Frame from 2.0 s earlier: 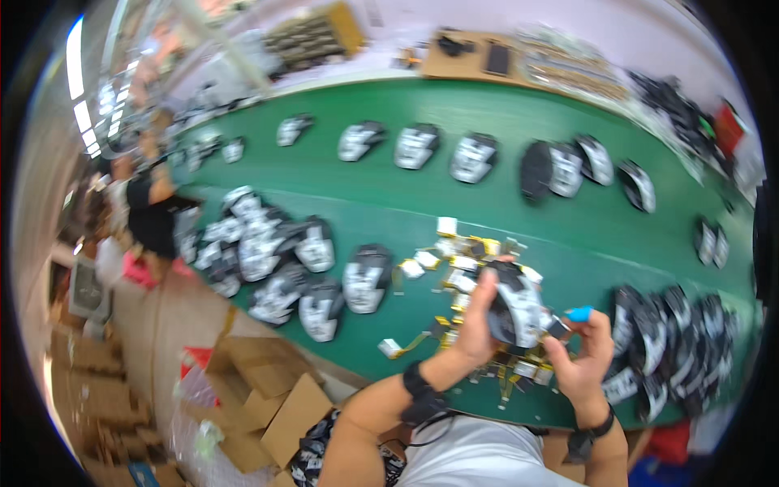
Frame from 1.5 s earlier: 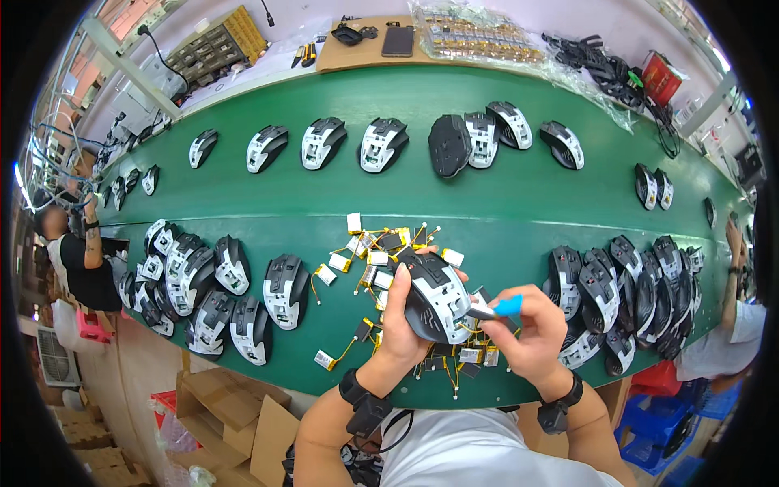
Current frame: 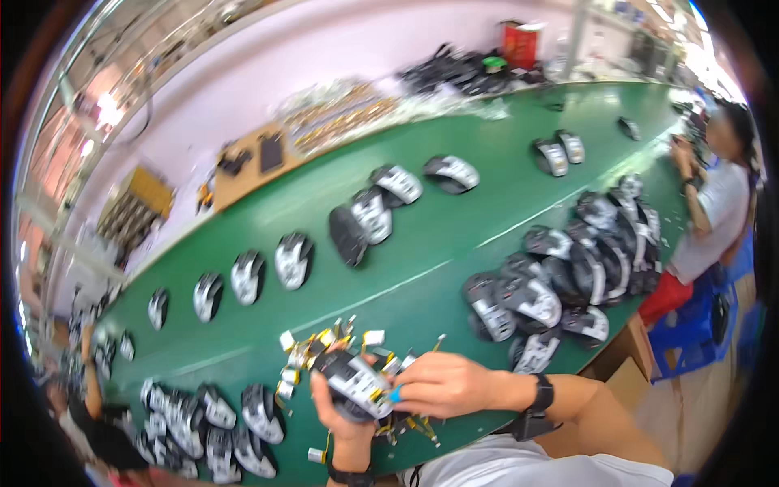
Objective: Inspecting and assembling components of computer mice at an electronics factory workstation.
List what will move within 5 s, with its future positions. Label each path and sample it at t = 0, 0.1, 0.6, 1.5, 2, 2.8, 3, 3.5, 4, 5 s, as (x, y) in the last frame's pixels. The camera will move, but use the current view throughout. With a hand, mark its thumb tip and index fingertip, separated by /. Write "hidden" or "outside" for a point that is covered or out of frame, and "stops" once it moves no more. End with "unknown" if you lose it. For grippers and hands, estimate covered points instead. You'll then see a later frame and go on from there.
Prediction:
black and silver mouse: (353, 384) (348, 387) (359, 369) (341, 373) (332, 374) (348, 375) (352, 377) (400, 378) (565, 156) (578, 182)
small battery with wires: (385, 396) (377, 396) hidden hidden (360, 390) (380, 387) (388, 374) hidden hidden hidden
black and silver mouse: (452, 173) (452, 173) (452, 173) (452, 173) (452, 173) (452, 173) (452, 173) (452, 173) (452, 173) (469, 134)
left hand: (309, 375)/(337, 345) (300, 382)/(321, 350) (320, 387)/(324, 350) (284, 367)/(316, 343) (287, 372)/(319, 344) (315, 368)/(335, 340) (319, 363)/(343, 338) (416, 368)/(379, 315) (432, 360)/(425, 340) (391, 247)/(373, 226)
right hand: (408, 406)/(407, 394) (396, 406)/(397, 394) (392, 392)/(387, 384) (388, 424)/(371, 410) (402, 427)/(385, 413) (415, 412)/(393, 392) (419, 403)/(402, 394) (432, 369)/(419, 310) (562, 159)/(562, 129) (459, 138)/(455, 128)

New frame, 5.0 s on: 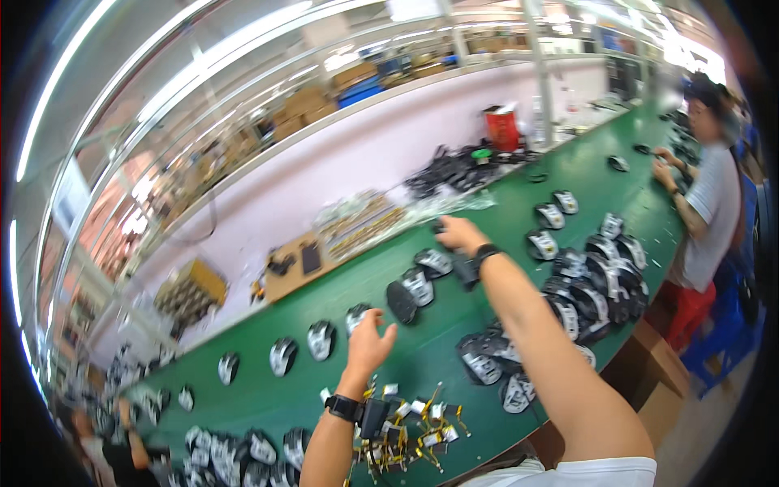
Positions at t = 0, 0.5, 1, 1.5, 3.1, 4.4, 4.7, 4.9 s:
black and silver mouse: (446, 231) (425, 249) (429, 256) (411, 254) (594, 414) hidden hidden hidden
black and silver mouse: (433, 262) (433, 262) (425, 266) (411, 271) hidden hidden hidden hidden
mouse with black underside: (400, 302) (389, 292) (382, 284) (378, 292) (356, 259) (644, 322) (659, 343) (631, 382)
left hand: (393, 327)/(379, 314) (397, 305)/(378, 278) (414, 295)/(395, 287) (402, 308)/(389, 290) (364, 269)/(347, 252) (640, 344)/(620, 327) (620, 362)/(613, 343) (470, 309)/(466, 298)
right hand: (441, 235)/(439, 227) (414, 263)/(418, 244) (422, 268)/(416, 240) (412, 273)/(408, 243) (606, 393)/(601, 395) unknown

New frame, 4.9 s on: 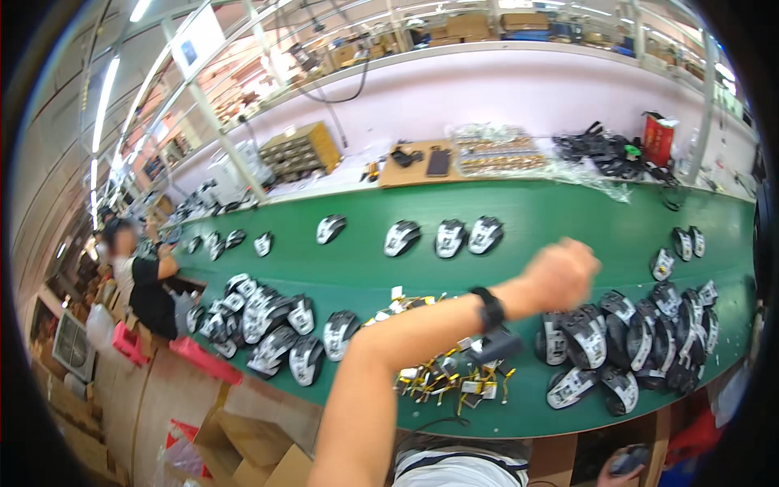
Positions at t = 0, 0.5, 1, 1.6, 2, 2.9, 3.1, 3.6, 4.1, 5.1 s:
black and silver mouse: (484, 235) (484, 235) (488, 232) (474, 258) (478, 254) (504, 216) (546, 247) hidden hidden hidden
black and silver mouse: (450, 237) (450, 237) (437, 244) (446, 255) (439, 255) (480, 218) (515, 253) hidden hidden hidden
black and silver mouse: (402, 237) (402, 237) (402, 237) (402, 237) (402, 237) (402, 237) (402, 237) (427, 234) (428, 229) (363, 226)
left hand: (581, 284)/(584, 271) (516, 243)/(480, 217) (498, 249)/(473, 230) (468, 271)/(447, 236) (455, 273)/(428, 240) (520, 252)/(489, 230) (530, 290)/(519, 263) (445, 240)/(415, 225) (439, 241)/(413, 226) (389, 203)/(363, 202)
right hand: (644, 462)/(645, 446) (621, 465)/(617, 466) (716, 416)/(720, 401) (470, 259)/(497, 239) (481, 274)/(475, 245) (514, 220)/(510, 197) (557, 267)/(548, 222) (670, 375)/(671, 355) (596, 357)/(595, 339) (380, 197)/(351, 194)

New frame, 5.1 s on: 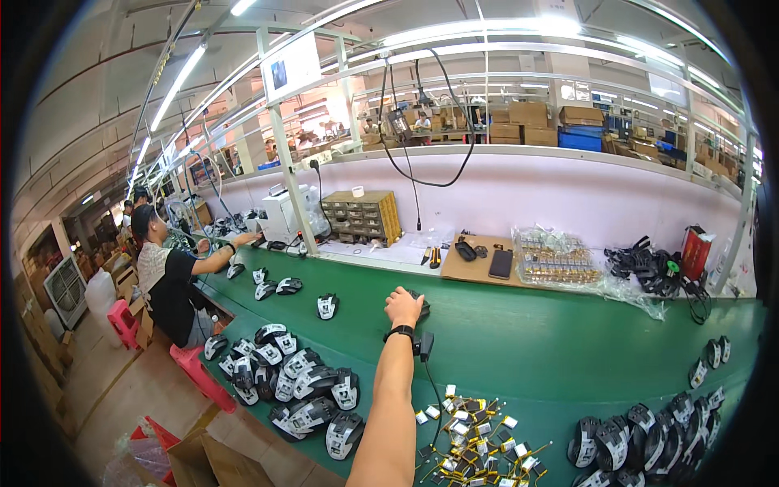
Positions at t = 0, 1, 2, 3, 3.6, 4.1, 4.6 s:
black and silver mouse: (416, 306) (442, 309) outside (550, 460) hidden hidden hidden
black and silver mouse: (400, 309) (433, 303) outside (539, 466) hidden hidden hidden
black and silver mouse: (326, 306) (326, 306) (326, 306) (326, 306) (326, 306) (354, 301) (359, 299)
left hand: (451, 291)/(424, 284) (441, 321)/(421, 292) outside/(582, 458) (540, 465)/(534, 431) (477, 368)/(475, 355) (366, 319)/(349, 294) (374, 308)/(358, 288)
right hand: (442, 282)/(413, 273) (400, 315)/(406, 321) (603, 477)/(583, 458) (522, 483)/(568, 439) outside (356, 316)/(341, 305) (366, 309)/(347, 302)

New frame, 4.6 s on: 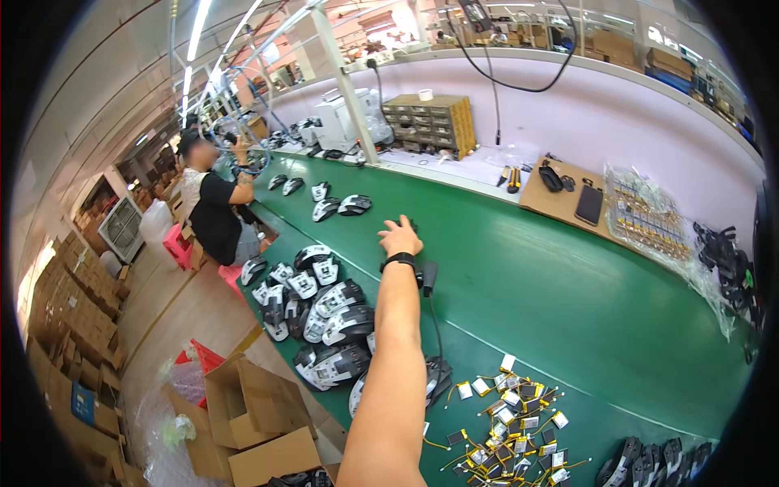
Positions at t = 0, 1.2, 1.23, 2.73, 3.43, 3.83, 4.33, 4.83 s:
black and silver mouse: (405, 231) outside outside (555, 436) (552, 439) (558, 438) (576, 439) (573, 433)
left hand: (424, 240)/(407, 214) outside/(571, 459) (524, 467)/(587, 425) (530, 386)/(556, 391) (543, 395)/(570, 412) (537, 402)/(567, 414) (518, 397)/(560, 408) (521, 394)/(555, 404)
right hand: (415, 238)/(394, 228) outside outside (570, 433)/(576, 426) (573, 443)/(580, 430) (560, 442)/(575, 423) (557, 443)/(564, 433) (569, 440)/(566, 434)

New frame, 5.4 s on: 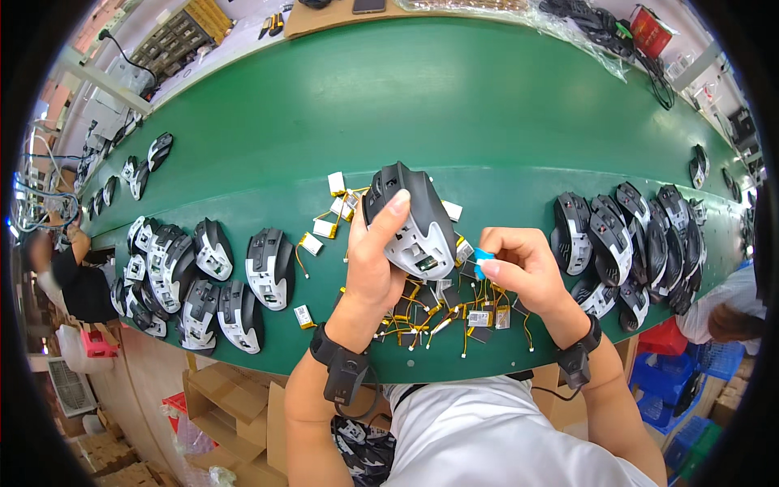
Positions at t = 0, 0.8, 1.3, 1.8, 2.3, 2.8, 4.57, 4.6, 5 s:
black and silver mouse: (410, 223) (432, 245) (420, 227) (434, 239) (434, 240) (434, 241) (419, 232) (417, 232) (408, 226)
small battery with wires: (497, 280) (501, 277) (498, 278) (492, 281) hidden hidden (488, 295) (487, 291) (494, 272)
left hand: (395, 200)/(413, 189) (415, 223)/(450, 203) (399, 197)/(431, 181) (416, 206)/(446, 203) (419, 208)/(439, 205) (422, 211)/(434, 205) (387, 200)/(429, 186) (383, 201)/(425, 182) (369, 196)/(416, 179)
right hand: (482, 266)/(484, 271) (484, 235)/(488, 229) (486, 250)/(489, 235) (470, 277)/(472, 266) (473, 279)/(471, 269) (471, 285)/(467, 274) (446, 290)/(465, 272) (448, 292)/(468, 271) (476, 285)/(475, 256)

